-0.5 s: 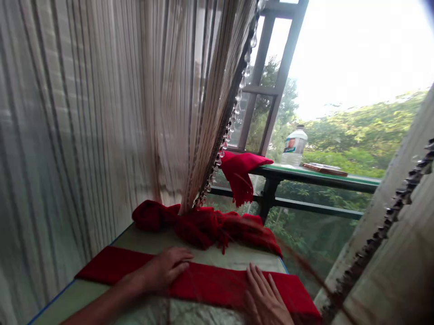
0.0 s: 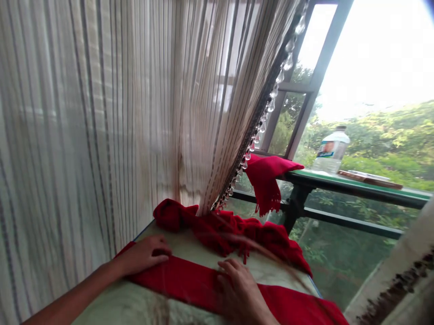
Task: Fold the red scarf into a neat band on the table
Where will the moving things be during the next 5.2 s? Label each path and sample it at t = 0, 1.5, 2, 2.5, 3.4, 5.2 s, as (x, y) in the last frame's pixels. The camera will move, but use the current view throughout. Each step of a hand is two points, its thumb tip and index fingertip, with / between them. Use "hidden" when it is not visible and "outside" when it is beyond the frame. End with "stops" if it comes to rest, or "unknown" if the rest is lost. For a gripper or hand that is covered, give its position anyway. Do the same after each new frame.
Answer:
red fringed scarf folded into a long band: (207, 286) (198, 285) (200, 282) (192, 281) (183, 283) hidden
left hand: (169, 257)/(172, 255) (172, 270)/(177, 267) (173, 265)/(171, 271) (164, 268)/(176, 251) (163, 294)/(163, 300) unknown
right hand: (224, 279)/(218, 268) (206, 262)/(212, 276) (209, 260)/(215, 273) (203, 272)/(201, 260) (191, 306)/(187, 272) unknown

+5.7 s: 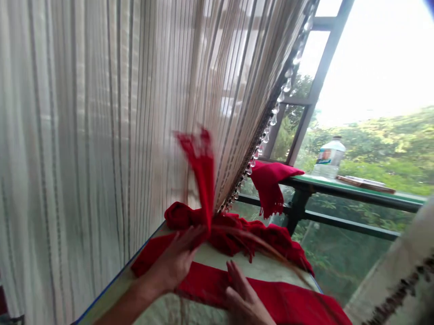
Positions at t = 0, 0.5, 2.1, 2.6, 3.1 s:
red fringed scarf folded into a long band: (207, 283) (232, 281) (235, 282) (234, 279) (234, 284)
left hand: (192, 250)/(200, 234) (205, 285)/(211, 261) (215, 258)/(217, 263) (218, 246)/(218, 249) (209, 274)/(214, 274)

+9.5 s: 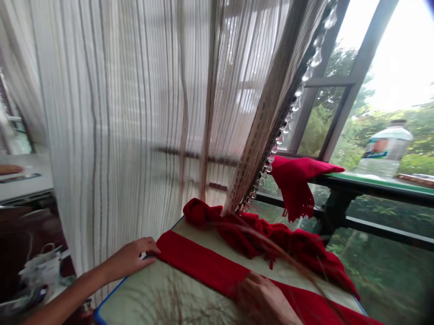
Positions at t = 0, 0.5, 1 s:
left hand: (156, 258)/(161, 256) (162, 234)/(163, 237) (162, 240)/(163, 241)
right hand: (246, 299)/(240, 301) (243, 275)/(243, 292) (250, 277)/(245, 286)

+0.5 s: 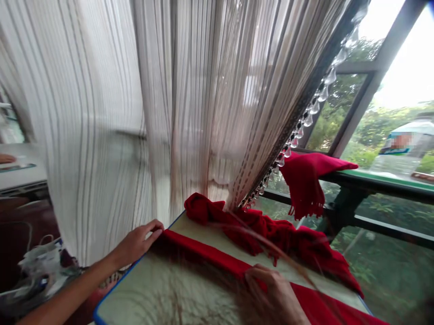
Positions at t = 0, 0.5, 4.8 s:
red fringed scarf folded into a long band: (234, 268) (234, 274) (242, 286)
left hand: (162, 230)/(164, 233) (163, 237)/(164, 237) (167, 257)/(170, 256)
right hand: (249, 273)/(248, 290) (255, 275)/(250, 284) (256, 287)/(253, 275)

